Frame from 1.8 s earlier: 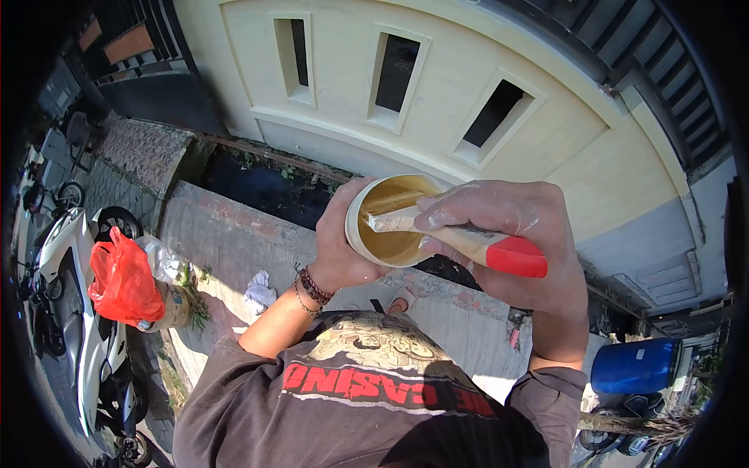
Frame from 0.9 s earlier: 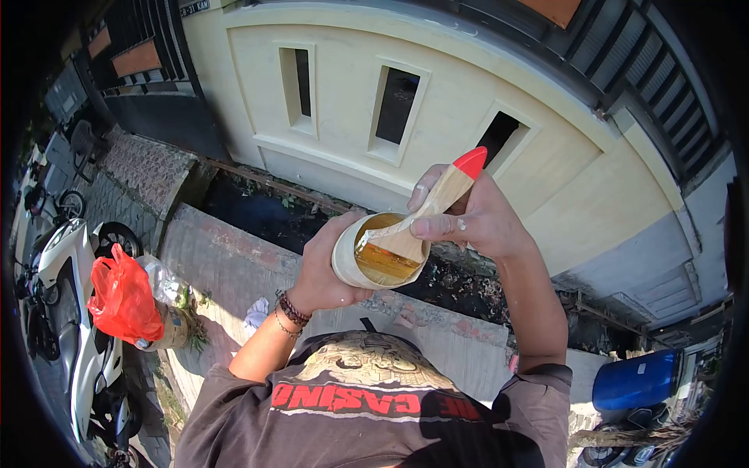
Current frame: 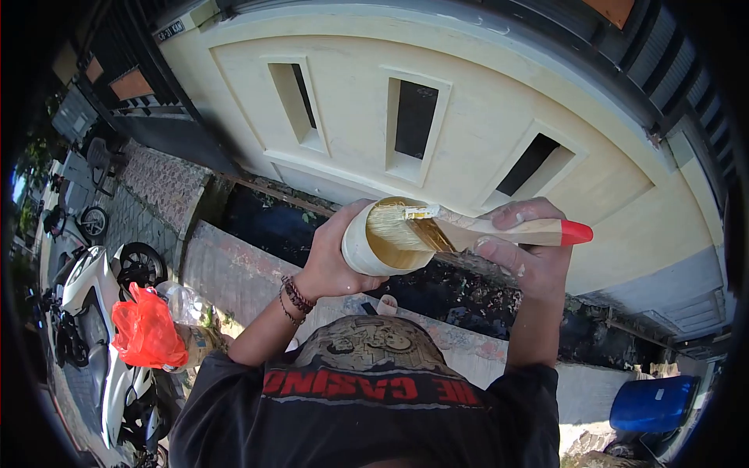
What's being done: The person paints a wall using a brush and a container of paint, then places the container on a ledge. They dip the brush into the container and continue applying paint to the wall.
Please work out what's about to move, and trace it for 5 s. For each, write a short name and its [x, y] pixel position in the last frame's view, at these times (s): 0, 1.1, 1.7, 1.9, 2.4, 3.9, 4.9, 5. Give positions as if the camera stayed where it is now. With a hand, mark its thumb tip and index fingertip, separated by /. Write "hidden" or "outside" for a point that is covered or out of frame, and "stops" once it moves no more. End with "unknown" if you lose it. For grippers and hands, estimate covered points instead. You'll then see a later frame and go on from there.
wooden paintbrush with red tip: [474, 230] [544, 97] [560, 109] [537, 88] [575, 109] [523, 73] [507, 80] [541, 97]
small white paint container: [390, 238] [342, 169] [329, 144] [335, 142] [348, 139] [334, 136] [307, 129] [304, 128]
left hand: [386, 278]/[375, 205] [360, 202]/[349, 158] [346, 171]/[338, 137] [351, 172]/[342, 136] [365, 169]/[357, 133] [349, 167]/[341, 127] [315, 157]/[312, 118] [313, 154]/[311, 117]
right hand: [478, 246]/[500, 220] [536, 96]/[542, 92] [551, 107]/[555, 104] [530, 93]/[532, 84] [564, 105]/[569, 103] [516, 80]/[519, 69] [501, 83]/[504, 80] [526, 90]/[531, 89]

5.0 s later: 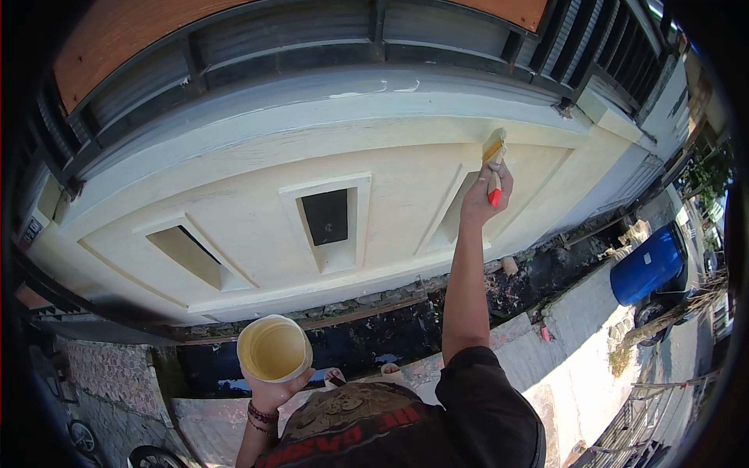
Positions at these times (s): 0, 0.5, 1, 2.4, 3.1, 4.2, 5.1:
wooden paintbrush with red tip: [495, 166] [411, 156] [365, 165] [428, 163] [497, 160] [421, 186] [516, 165]
small white paint container: [275, 350] [269, 348] [258, 347] [245, 355] [246, 359] [321, 355] [290, 362]
left hand: [313, 376]/[268, 330] [301, 373]/[270, 333] [292, 375]/[262, 332] [276, 377]/[247, 337] [283, 384]/[250, 341] [370, 385]/[333, 335] [336, 386]/[301, 343]
right hand: [474, 163]/[481, 161] [406, 165]/[411, 160] [357, 179]/[363, 168] [424, 164]/[430, 163] [488, 159]/[494, 157] [422, 191]/[426, 186] [509, 163]/[516, 163]

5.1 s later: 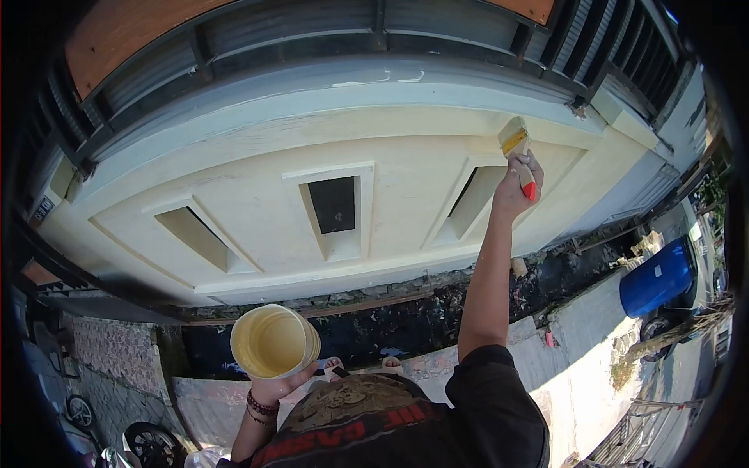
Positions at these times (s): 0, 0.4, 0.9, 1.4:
wooden paintbrush with red tip: [520, 159] [372, 158] [334, 150] [335, 178]
small white paint container: [274, 342] [255, 337] [237, 335] [228, 334]
left hand: [318, 370]/[287, 324] [294, 368]/[267, 322] [272, 368]/[244, 319] [260, 367]/[234, 319]
right hand: [512, 157]/[519, 158] [365, 168]/[367, 160] [339, 160]/[335, 151] [331, 189]/[327, 184]

